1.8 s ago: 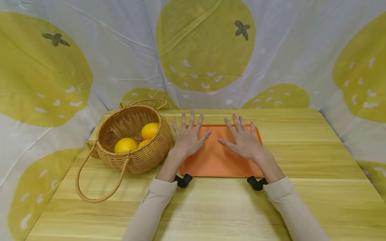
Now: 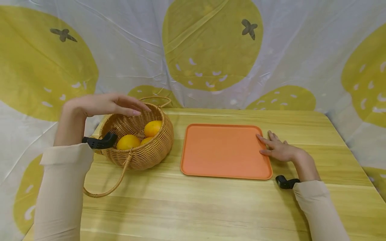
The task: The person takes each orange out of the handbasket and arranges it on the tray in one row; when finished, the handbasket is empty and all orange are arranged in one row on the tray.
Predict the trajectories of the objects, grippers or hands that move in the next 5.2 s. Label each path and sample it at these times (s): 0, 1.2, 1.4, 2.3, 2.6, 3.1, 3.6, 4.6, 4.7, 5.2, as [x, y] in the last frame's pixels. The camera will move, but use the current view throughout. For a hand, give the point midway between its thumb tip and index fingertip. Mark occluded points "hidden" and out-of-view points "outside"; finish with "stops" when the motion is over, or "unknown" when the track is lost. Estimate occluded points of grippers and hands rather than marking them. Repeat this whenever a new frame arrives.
orange: [153, 129] [153, 129] [153, 129] [148, 130] [147, 130] [146, 130] [144, 123] [182, 107] [185, 109] [198, 121]
left hand: [140, 113] [150, 125] [151, 125] [148, 126] [147, 127] [147, 126] [145, 118] [180, 103] [184, 104] [196, 115]

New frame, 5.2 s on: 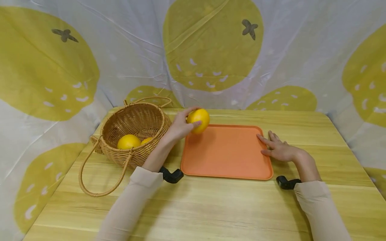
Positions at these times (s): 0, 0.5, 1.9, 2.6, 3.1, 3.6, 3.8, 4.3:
orange: [198, 120] [196, 129] [194, 128] [195, 127] [195, 127] [203, 127] stops
left hand: [197, 115] [195, 123] [191, 121] [191, 119] [191, 119] [192, 119] [185, 118] [132, 103]

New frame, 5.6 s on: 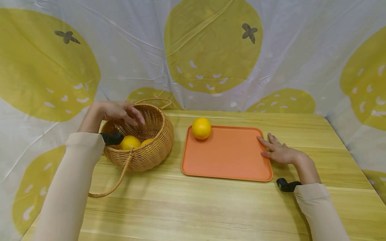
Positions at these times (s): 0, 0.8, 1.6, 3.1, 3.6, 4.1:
orange: [130, 143] [132, 143] [137, 135] [141, 133] [140, 133] [143, 116]
left hand: [136, 126] [132, 141] [139, 132] [142, 129] [142, 129] [144, 109]

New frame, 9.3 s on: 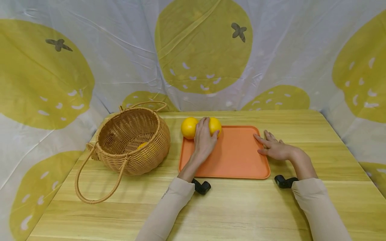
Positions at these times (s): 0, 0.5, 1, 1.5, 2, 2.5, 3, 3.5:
left hand: [211, 124] [211, 123] [211, 123] [211, 123] [211, 121] [206, 113] [170, 88] unknown

